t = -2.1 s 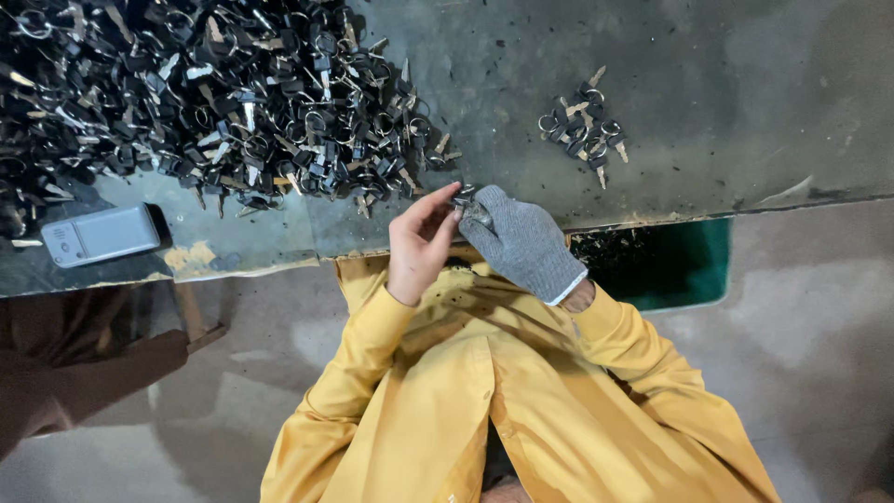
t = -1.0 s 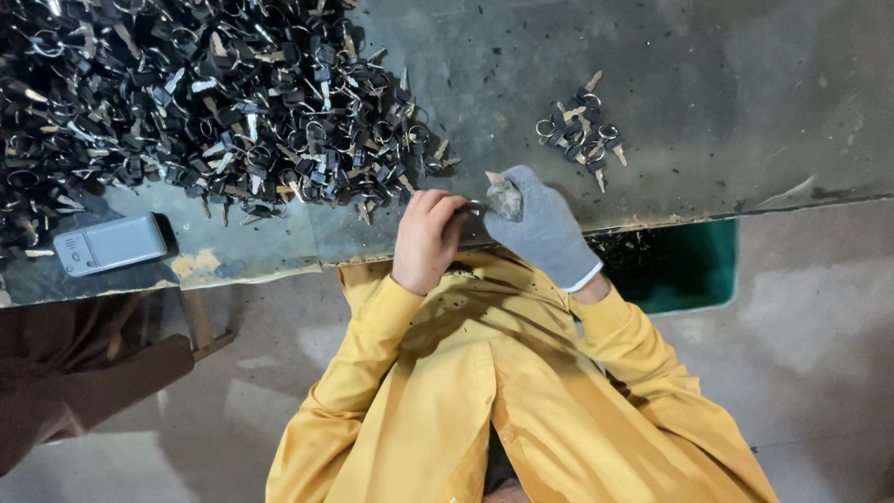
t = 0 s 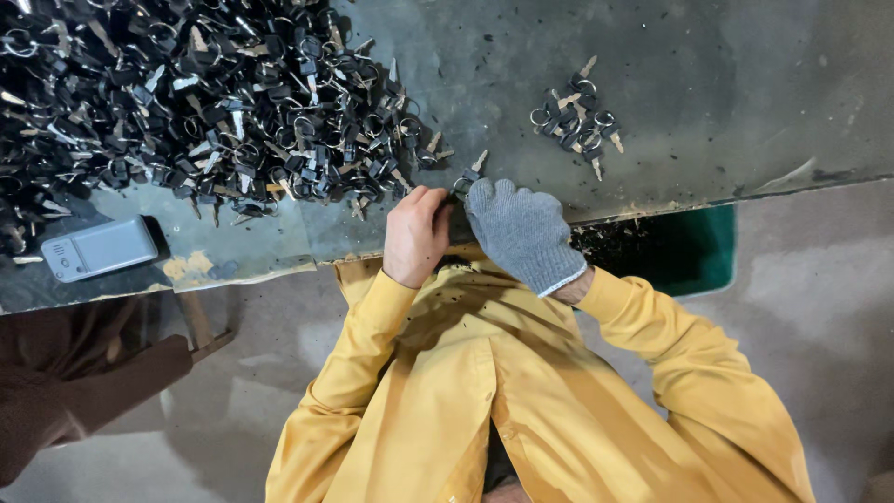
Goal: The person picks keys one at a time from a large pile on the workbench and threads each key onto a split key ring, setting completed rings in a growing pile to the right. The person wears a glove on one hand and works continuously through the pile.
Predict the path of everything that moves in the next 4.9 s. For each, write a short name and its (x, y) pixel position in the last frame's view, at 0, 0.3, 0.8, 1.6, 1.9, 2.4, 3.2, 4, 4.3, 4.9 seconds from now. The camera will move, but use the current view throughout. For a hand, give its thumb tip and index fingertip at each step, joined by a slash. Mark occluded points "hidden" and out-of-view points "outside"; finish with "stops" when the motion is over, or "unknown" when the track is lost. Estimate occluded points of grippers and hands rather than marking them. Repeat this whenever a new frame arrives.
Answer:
small knife with wrapped handle: (480, 206) (485, 205) (484, 214) (483, 198) (485, 201) (487, 186) (498, 179) (475, 195) (467, 201) (473, 204)
pair of black-headed keys on a ring: (464, 183) (462, 183) (470, 198) (468, 177) (468, 186) (541, 131) stops
pair of black-headed keys on a ring: (427, 155) (427, 155) (427, 155) (427, 155) (431, 147) (458, 202) (458, 196) (451, 190) (447, 177) (450, 176)
left hand: (445, 208)/(445, 195) (449, 218)/(448, 189) (463, 210)/(469, 181) (461, 217)/(465, 192) (426, 180)/(437, 146) (462, 193)/(462, 197) (453, 209)/(450, 177) (440, 210)/(446, 197) (443, 201)/(438, 189) (440, 205)/(442, 191)
right hand: (477, 209)/(492, 203) (479, 217)/(492, 204) (471, 222)/(483, 200) (484, 198)/(501, 189) (477, 216)/(488, 178) (468, 214)/(479, 177) (483, 202)/(497, 171) (464, 202)/(478, 192) (462, 209)/(482, 195) (471, 205)/(488, 199)

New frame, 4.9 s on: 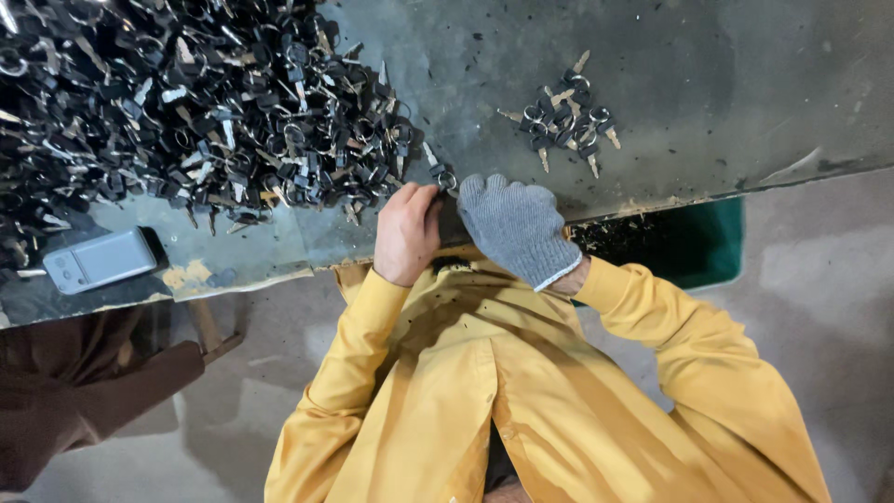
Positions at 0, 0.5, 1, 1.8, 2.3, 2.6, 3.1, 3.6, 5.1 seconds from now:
pair of black-headed keys on a ring: (444, 177) (447, 180) (457, 201) (455, 179) (454, 174) (461, 180) (457, 186) (454, 181) (467, 159)
left hand: (435, 206)/(437, 192) (436, 218)/(442, 187) (458, 219)/(460, 184) (441, 216)/(446, 199) (453, 194)/(461, 168) (455, 201)/(450, 186) (451, 206)/(448, 198) (448, 209)/(452, 192) (415, 191)/(395, 176)
right hand: (465, 206)/(482, 199) (471, 226)/(478, 214) (458, 228)/(468, 204) (462, 203)/(479, 190) (475, 216)/(487, 186) (473, 207)/(496, 194) (472, 211)/(489, 198) (470, 204)/(488, 190) (467, 204)/(476, 173)

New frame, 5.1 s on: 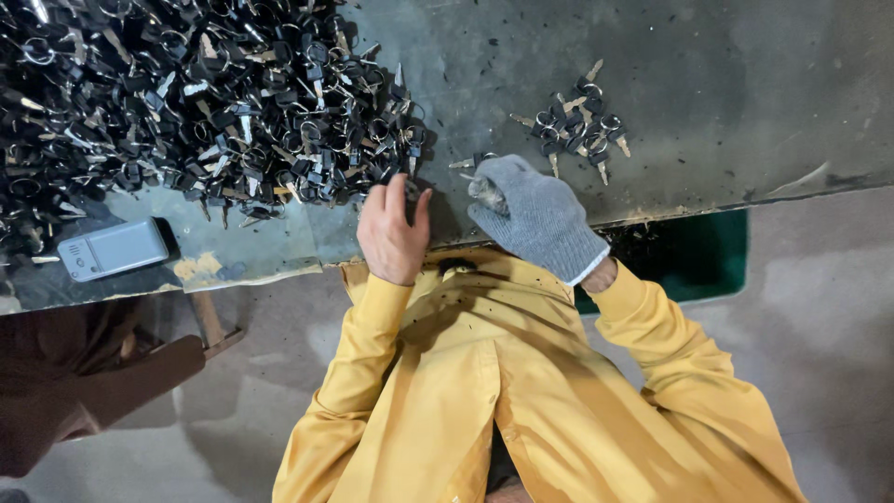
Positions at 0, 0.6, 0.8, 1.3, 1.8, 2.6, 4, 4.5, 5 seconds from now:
small knife with wrapped handle: (483, 191) (479, 208) (473, 202) (471, 202) (468, 202) (489, 207) hidden (481, 204) (481, 212)
pair of black-headed keys on a ring: (478, 163) (531, 127) stops
pair of black-headed keys on a ring: (409, 189) (449, 174) (449, 178) (449, 182) (455, 185) (470, 193) (475, 177) stops
left hand: (424, 193)/(405, 177) (445, 205)/(439, 179) (443, 203)/(429, 171) (440, 216)/(443, 196) (442, 215)/(444, 196) (439, 211)/(454, 177) (454, 206)/(454, 196) (455, 210)/(454, 199) (456, 211)/(450, 181)
right hand: (476, 207)/(486, 177) (472, 217)/(491, 203) (468, 214)/(487, 198) (467, 210)/(478, 196) (465, 210)/(480, 194) (476, 222)/(490, 192) (474, 209)/(491, 199) (476, 210)/(493, 196) (474, 214)/(495, 202)

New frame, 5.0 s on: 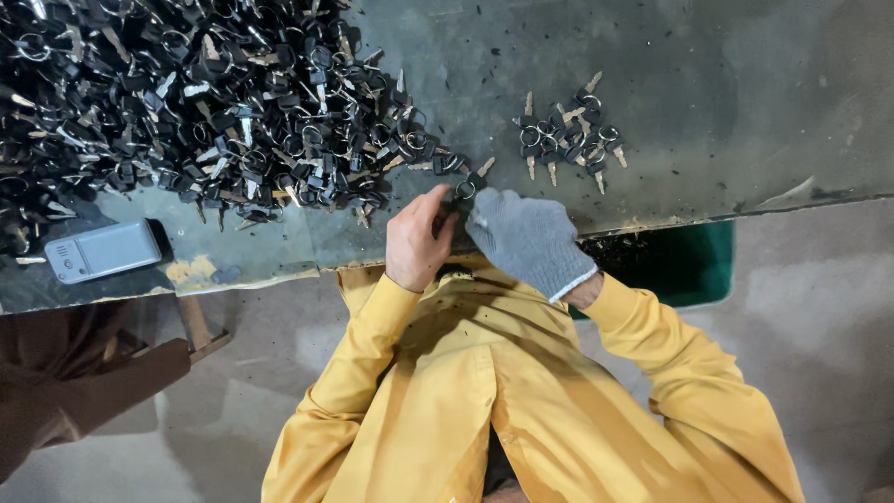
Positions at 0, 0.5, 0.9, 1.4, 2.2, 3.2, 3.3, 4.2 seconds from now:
small knife with wrapped handle: (478, 219) (478, 220) (479, 221) (479, 222) (505, 204) (472, 209) (469, 210) hidden
pair of black-headed keys on a ring: (468, 187) (468, 190) (469, 192) (469, 196) (488, 181) (525, 156) stops
pair of black-headed keys on a ring: (446, 163) (446, 163) (446, 163) (446, 163) (446, 163) (457, 192) (457, 192) (456, 182)
left hand: (452, 218)/(448, 188) (456, 220)/(455, 199) (451, 228)/(461, 203) (455, 217)/(453, 199) (465, 224)/(473, 198) (442, 220)/(439, 202) (441, 222)/(441, 205) (441, 206)/(452, 175)
right hand: (471, 221)/(492, 210) (479, 228)/(497, 223) (472, 233)/(491, 221) (476, 232)/(495, 215) (488, 218)/(512, 199) (466, 218)/(488, 204) (462, 220)/(483, 206) (456, 210)/(461, 195)

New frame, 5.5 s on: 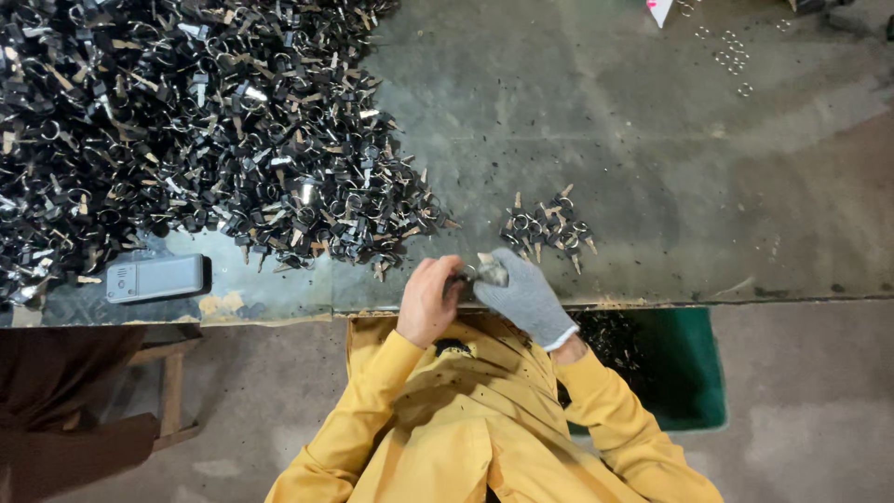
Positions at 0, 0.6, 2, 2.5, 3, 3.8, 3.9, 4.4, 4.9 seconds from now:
small knife with wrapped handle: (490, 271) (471, 277) hidden (470, 286) (476, 288) (480, 283) (472, 282) (496, 264) (482, 282)
pair of black-headed keys on a ring: (462, 275) (461, 268) (464, 267) (466, 259) (465, 263) (465, 264) (465, 265) (499, 258) (535, 250)
pair of black-headed keys on a ring: hidden hidden hidden hidden hidden (433, 227) (433, 227) (430, 227) (456, 268)
left hand: (457, 282)/(460, 258) (460, 277)/(458, 268) (453, 289)/(455, 279) (454, 287)/(462, 266) (459, 282)/(458, 258) (448, 281)/(446, 271) (449, 285)/(450, 274) (440, 262)/(440, 234) (449, 283)/(456, 258)
right hand: (479, 282)/(486, 269) (470, 280)/(481, 277) (471, 283)/(483, 279) (464, 291)/(477, 282) (470, 294)/(487, 282) (473, 290)/(492, 281) (466, 290)/(484, 279) (486, 277)/(502, 253) (479, 289)/(489, 277)

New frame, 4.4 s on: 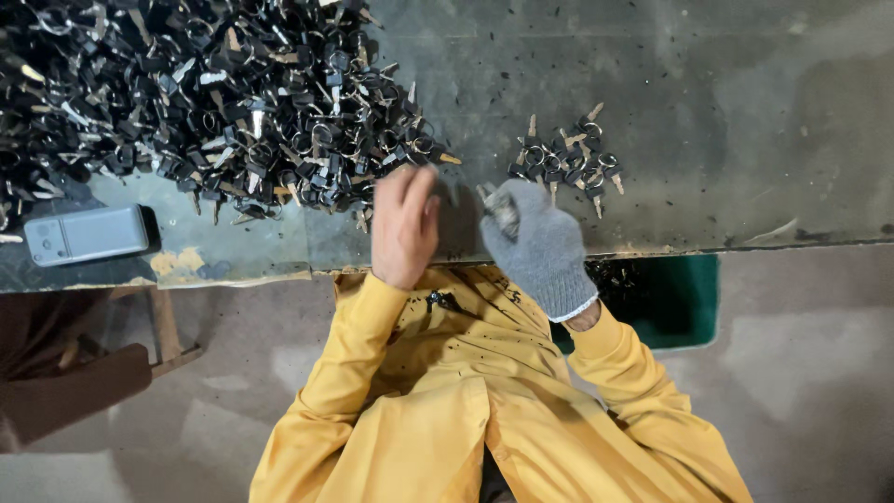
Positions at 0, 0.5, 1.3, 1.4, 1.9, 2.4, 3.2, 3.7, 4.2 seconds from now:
small knife with wrapped handle: (499, 207) (481, 226) (464, 227) (459, 224) (459, 230) (460, 236) (486, 230) (518, 208) (480, 228)
pair of black-headed keys on a ring: (501, 197) (546, 188) stops
pair of black-headed keys on a ring: (418, 156) (450, 204) (452, 209) (450, 210) (451, 203) (448, 208) (468, 219) (474, 214) (470, 209)
left hand: (430, 202)/(429, 169) (441, 224)/(449, 196) (440, 238)/(442, 224) (441, 238)/(444, 226) (440, 235)/(444, 212) (442, 234)/(437, 203) (463, 240)/(464, 201) (456, 232)/(464, 213) (450, 238)/(452, 222)
right hand: (486, 222)/(506, 193) (477, 235)/(490, 220) (464, 232)/(480, 227) (464, 229)/(477, 223) (462, 235)/(476, 228) (455, 241)/(473, 229) (470, 244)/(475, 226) (499, 221)/(515, 189) (473, 236)/(492, 225)

